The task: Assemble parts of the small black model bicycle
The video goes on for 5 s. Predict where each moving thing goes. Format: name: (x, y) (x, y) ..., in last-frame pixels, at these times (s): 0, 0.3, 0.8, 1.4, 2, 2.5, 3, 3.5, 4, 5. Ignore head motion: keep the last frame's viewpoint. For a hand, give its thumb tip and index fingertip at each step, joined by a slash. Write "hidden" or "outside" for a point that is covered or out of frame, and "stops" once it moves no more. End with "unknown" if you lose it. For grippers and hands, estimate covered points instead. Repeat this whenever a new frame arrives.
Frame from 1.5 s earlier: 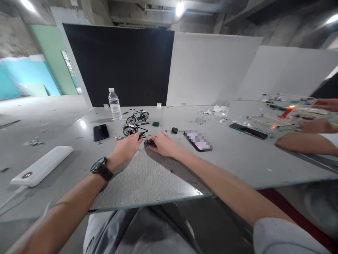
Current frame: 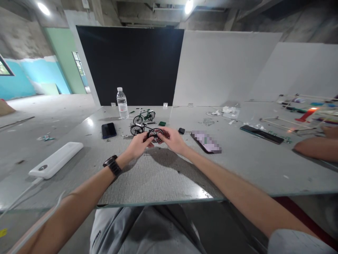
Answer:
black model bicycle wheel with fork: (156, 135) (156, 135) (149, 128) (147, 127) (148, 128) (148, 128) (149, 127) (151, 129) stops
left hand: (154, 137)/(153, 141) (154, 137)/(154, 140) (147, 129)/(147, 133) (145, 129)/(144, 133) (146, 129)/(144, 134) (146, 129)/(144, 134) (147, 129)/(144, 134) (150, 131)/(148, 135) (151, 133)/(150, 138) (152, 133)/(151, 137)
right hand: (156, 133)/(153, 131) (156, 133)/(153, 131) (157, 130)/(157, 128) (143, 156)/(146, 156) (145, 153)/(147, 152) (148, 154)/(150, 154) (149, 153)/(152, 155) (158, 131)/(160, 131) (158, 131)/(161, 131) (156, 134)/(154, 132)

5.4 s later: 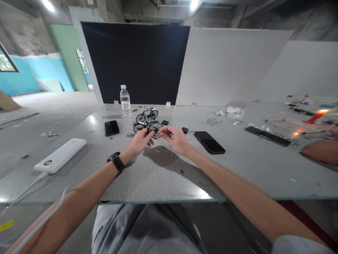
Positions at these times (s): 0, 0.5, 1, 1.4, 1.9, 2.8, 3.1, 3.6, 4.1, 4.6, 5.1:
right hand: (159, 133)/(159, 134) (159, 131)/(159, 133) (161, 129)/(161, 137) (161, 136)/(160, 142) (159, 135)/(161, 143) stops

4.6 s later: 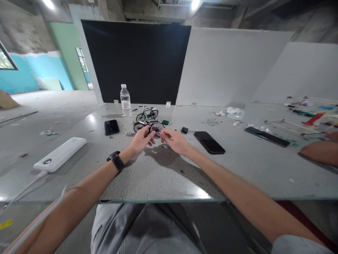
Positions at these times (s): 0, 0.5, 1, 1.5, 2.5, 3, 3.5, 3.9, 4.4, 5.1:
black model bicycle wheel with fork: (157, 130) (157, 130) (157, 129) (156, 130) (158, 131) (160, 132) (155, 132) (153, 133) (155, 140) (157, 142)
left hand: (156, 132)/(154, 134) (156, 131)/(154, 134) (155, 131)/(155, 134) (154, 132)/(155, 134) (158, 135)/(158, 133) (157, 136)/(158, 133) (155, 134)/(153, 133) (152, 136)/(152, 135) (156, 141)/(156, 139) (157, 142)/(157, 141)
right hand: (160, 132)/(163, 141) (159, 131)/(162, 141) (158, 130)/(161, 142) (158, 132)/(159, 142) (161, 132)/(161, 135) (160, 133)/(162, 127) (164, 129)/(159, 126) (171, 148)/(172, 148) (170, 129)/(165, 131) (165, 135)/(161, 138)

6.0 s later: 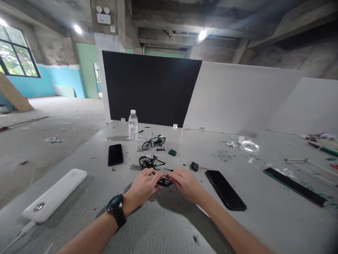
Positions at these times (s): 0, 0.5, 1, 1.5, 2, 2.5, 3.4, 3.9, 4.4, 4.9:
black model bicycle wheel with fork: (164, 181) (167, 184) (165, 184) (166, 184) (166, 185) (166, 183) (164, 186) (170, 196) (181, 214) (181, 216)
left hand: (158, 183)/(163, 177) (163, 185)/(166, 180) (163, 186)/(166, 181) (165, 187)/(165, 182) (163, 186)/(165, 181) (165, 185)/(165, 180) (167, 190)/(166, 185) (167, 196)/(168, 193) (177, 214)/(178, 210) (176, 215)/(178, 212)
right hand: (170, 177)/(167, 179) (172, 179)/(168, 181) (171, 181)/(168, 183) (170, 182)/(168, 184) (171, 182)/(168, 186) (171, 181)/(169, 183) (184, 177)/(182, 178) (179, 182)/(181, 184) (178, 182)/(178, 184) (176, 182)/(174, 181)

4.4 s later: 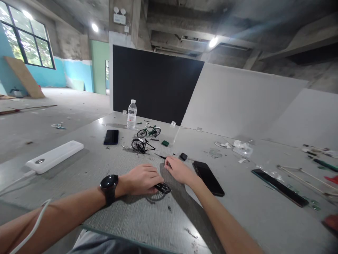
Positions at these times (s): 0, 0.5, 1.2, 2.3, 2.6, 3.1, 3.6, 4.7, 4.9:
black model bicycle wheel with fork: (162, 188) (163, 189) (164, 190) (158, 174) (156, 170) (155, 168) (154, 164) (156, 174) (155, 175)
left hand: (159, 187)/(161, 184) (158, 188)/(160, 186) (160, 191)/(161, 188) (154, 176)/(156, 173) (153, 170)/(155, 168) (153, 167)/(155, 166) (154, 166)/(155, 163) (155, 170)/(154, 171) (155, 170)/(154, 171)
right hand: (166, 165)/(166, 168) (164, 165)/(162, 164) (145, 163)/(143, 164) (163, 157)/(163, 161) (157, 158)/(161, 163) (155, 158)/(158, 165) (155, 157)/(156, 163) (153, 172)/(159, 171) (153, 171)/(158, 170)

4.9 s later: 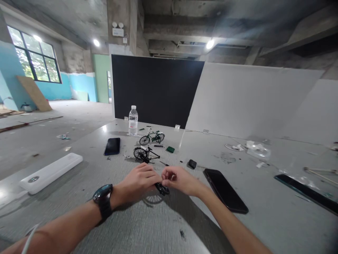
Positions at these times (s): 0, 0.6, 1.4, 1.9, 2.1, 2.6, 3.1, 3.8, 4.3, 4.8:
black model bicycle wheel with fork: (161, 188) (160, 180) (160, 179) (160, 179) stops
left hand: (160, 183)/(159, 184) (157, 179)/(159, 176) (158, 178)/(158, 177) (157, 179)/(159, 177) (157, 179)/(158, 177) stops
right hand: (158, 184)/(164, 182) (161, 174)/(161, 178) (160, 173)/(161, 175) (160, 173)/(161, 178) (160, 173)/(160, 176) (162, 175)/(160, 178) (162, 176)/(161, 180) stops

